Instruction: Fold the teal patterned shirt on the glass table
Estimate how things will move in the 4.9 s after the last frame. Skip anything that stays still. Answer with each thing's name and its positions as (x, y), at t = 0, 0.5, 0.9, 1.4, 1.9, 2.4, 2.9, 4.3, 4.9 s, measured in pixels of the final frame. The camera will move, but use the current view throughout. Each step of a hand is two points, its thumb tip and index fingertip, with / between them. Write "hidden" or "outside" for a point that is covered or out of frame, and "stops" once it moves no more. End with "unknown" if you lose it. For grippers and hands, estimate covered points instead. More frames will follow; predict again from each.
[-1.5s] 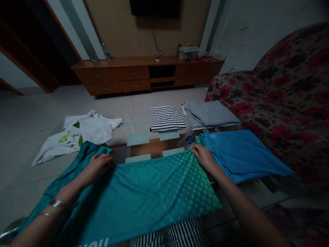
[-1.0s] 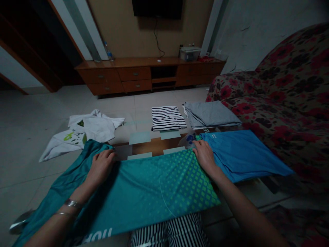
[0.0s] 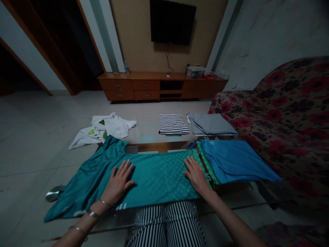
teal patterned shirt: (137, 180) (140, 192) (143, 193) (140, 196) (140, 196) (143, 192) (143, 193) (135, 197) (132, 200)
left hand: (134, 180)/(134, 165) (124, 202)/(126, 184) (59, 208)/(59, 207) (76, 218)/(78, 209) (63, 215)/(58, 212) (61, 203)/(60, 203) (51, 209)/(48, 209) (50, 213)/(45, 208) (53, 212)/(59, 206)
right hand: (185, 171)/(185, 160) (191, 183)/(190, 172) (194, 186)/(193, 174) (195, 186)/(193, 174) (196, 186)/(194, 175) (196, 186)/(193, 175) (196, 186)/(193, 175) (103, 149)/(106, 150) (83, 181)/(79, 179)

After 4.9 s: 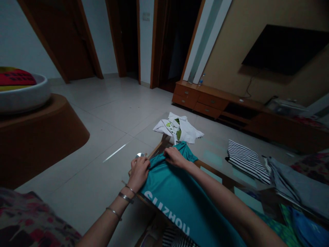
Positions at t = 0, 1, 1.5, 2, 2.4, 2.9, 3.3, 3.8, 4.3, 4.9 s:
teal patterned shirt: (208, 211) (205, 209) (205, 209) (207, 210) (204, 207) (203, 205) (202, 205) (205, 204) (206, 207) (206, 210)
left hand: (147, 168)/(150, 167) (147, 166)/(147, 165) (159, 160)/(155, 155) (160, 155)/(160, 154) (161, 151)/(159, 153) (160, 152)/(157, 153) (160, 152)/(157, 153) (162, 152)/(159, 150) (185, 201)/(193, 184) (183, 213)/(193, 191)
right hand: (166, 159)/(163, 155) (171, 151)/(169, 148) (176, 149)/(173, 150) (185, 147)/(183, 148) (187, 140)/(186, 139) (190, 147)/(190, 147) (195, 154)/(195, 154) (193, 152)/(196, 150) (188, 152)/(192, 150) (180, 143)/(181, 142)

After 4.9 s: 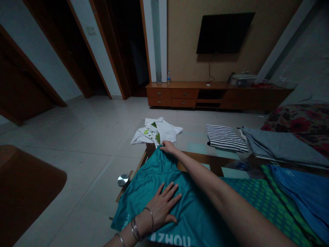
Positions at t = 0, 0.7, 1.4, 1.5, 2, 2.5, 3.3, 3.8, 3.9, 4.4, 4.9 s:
teal patterned shirt: (200, 209) (199, 208) (199, 212) (198, 212) (196, 210) (196, 211) (196, 211) (195, 211) (193, 208) (195, 205) (195, 205)
left hand: (178, 226)/(183, 196) (153, 189)/(154, 172) (144, 197)/(148, 180) (142, 198)/(146, 184) (133, 196)/(135, 182) (126, 183)/(127, 175) (129, 176)/(132, 173) (146, 183)/(148, 172) (148, 187)/(148, 174) (178, 186)/(178, 173) (182, 190)/(178, 174)
right hand: (161, 149)/(162, 147) (162, 150)/(162, 147) (156, 168)/(154, 168) (158, 195)/(156, 195) (181, 180)/(178, 178) (180, 182)/(177, 179) (152, 233)/(154, 228) (169, 197)/(168, 184) (172, 196)/(171, 182) (189, 191)/(188, 183) (185, 182)/(186, 176)

